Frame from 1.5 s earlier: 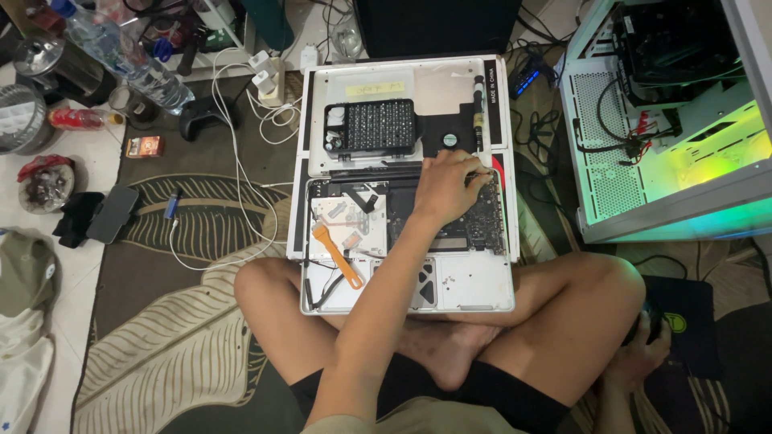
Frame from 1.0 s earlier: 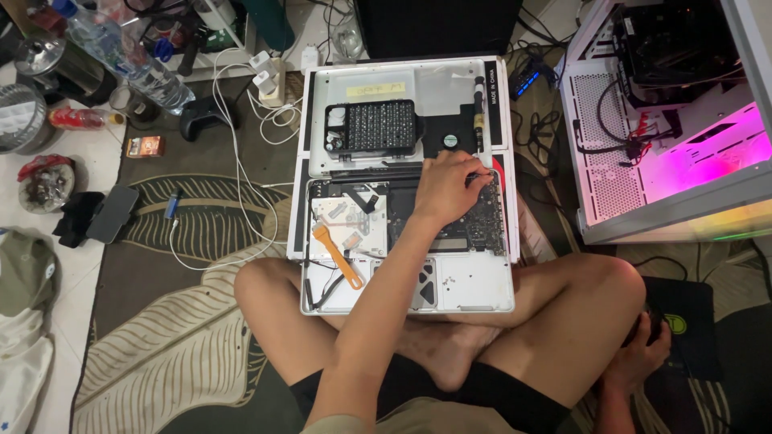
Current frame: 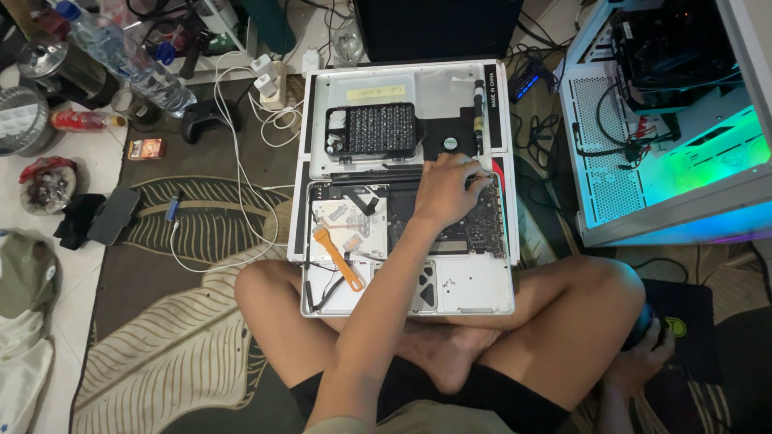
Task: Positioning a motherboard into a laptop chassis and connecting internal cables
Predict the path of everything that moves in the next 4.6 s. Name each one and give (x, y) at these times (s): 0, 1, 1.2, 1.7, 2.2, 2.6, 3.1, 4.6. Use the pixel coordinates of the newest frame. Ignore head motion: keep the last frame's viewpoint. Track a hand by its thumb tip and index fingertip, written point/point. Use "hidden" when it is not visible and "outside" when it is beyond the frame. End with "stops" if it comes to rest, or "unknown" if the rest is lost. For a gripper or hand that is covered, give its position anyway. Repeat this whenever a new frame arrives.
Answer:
right hand: (620, 330)/(657, 319) (627, 328)/(657, 319) (646, 324)/(664, 325) (621, 326)/(657, 317) (623, 328)/(655, 317) (629, 330)/(654, 319) (626, 327)/(658, 316) (625, 324)/(661, 322)

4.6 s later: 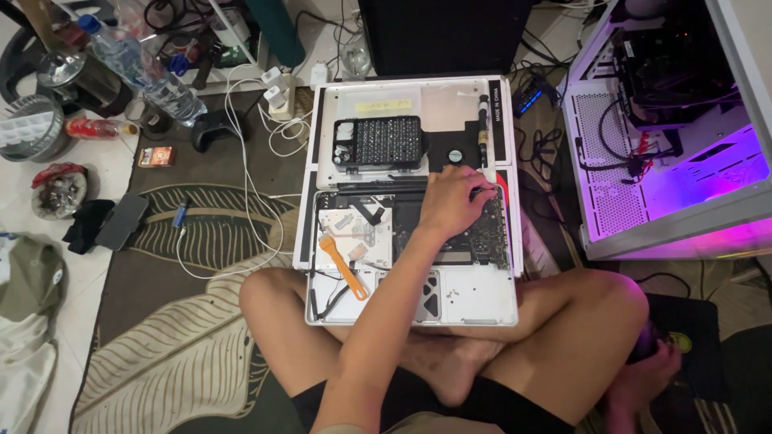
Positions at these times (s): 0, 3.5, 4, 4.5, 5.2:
black computer mouse: (645, 345) hidden hidden (657, 359) (661, 354)
left hand: (491, 194)/(488, 192) (355, 334)/(327, 292) (338, 240)/(314, 221) (354, 250)/(320, 222) (357, 249)/(324, 220)

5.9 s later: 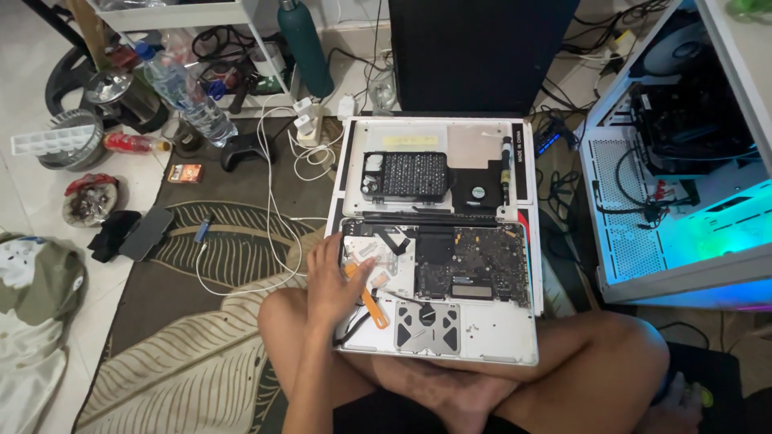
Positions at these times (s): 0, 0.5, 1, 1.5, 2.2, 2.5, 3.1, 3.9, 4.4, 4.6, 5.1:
right hand: (661, 381)/(684, 380) (673, 395)/(665, 393) (668, 395)/(680, 401) (665, 393)/(681, 400) (669, 390)/(680, 401) (667, 390)/(681, 401) (666, 391)/(682, 398) (668, 389)/(681, 400) (665, 388)/(682, 397) (664, 389)/(680, 396) (679, 394)/(689, 395)

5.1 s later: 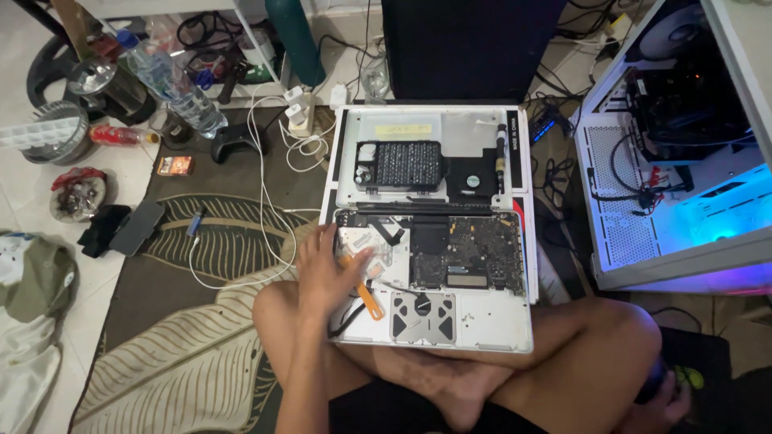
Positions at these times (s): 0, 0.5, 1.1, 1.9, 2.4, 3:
black and silver precision screwdriver: (499, 158) (499, 158) (492, 151) (421, 237) (417, 253) (423, 255)
black computer mouse: (655, 381) (639, 396) hidden hidden (684, 381) (671, 408)
left hand: (369, 253)/(334, 226) (444, 249)/(440, 230) (444, 246)/(442, 234) (435, 227)/(431, 239) (425, 232)/(424, 253) (427, 235)/(426, 253)
right hand: (673, 382)/(683, 382) (535, 270)/(541, 256) (485, 166)/(500, 164) (437, 248)/(438, 239) (664, 367)/(691, 368) (663, 386)/(677, 386)

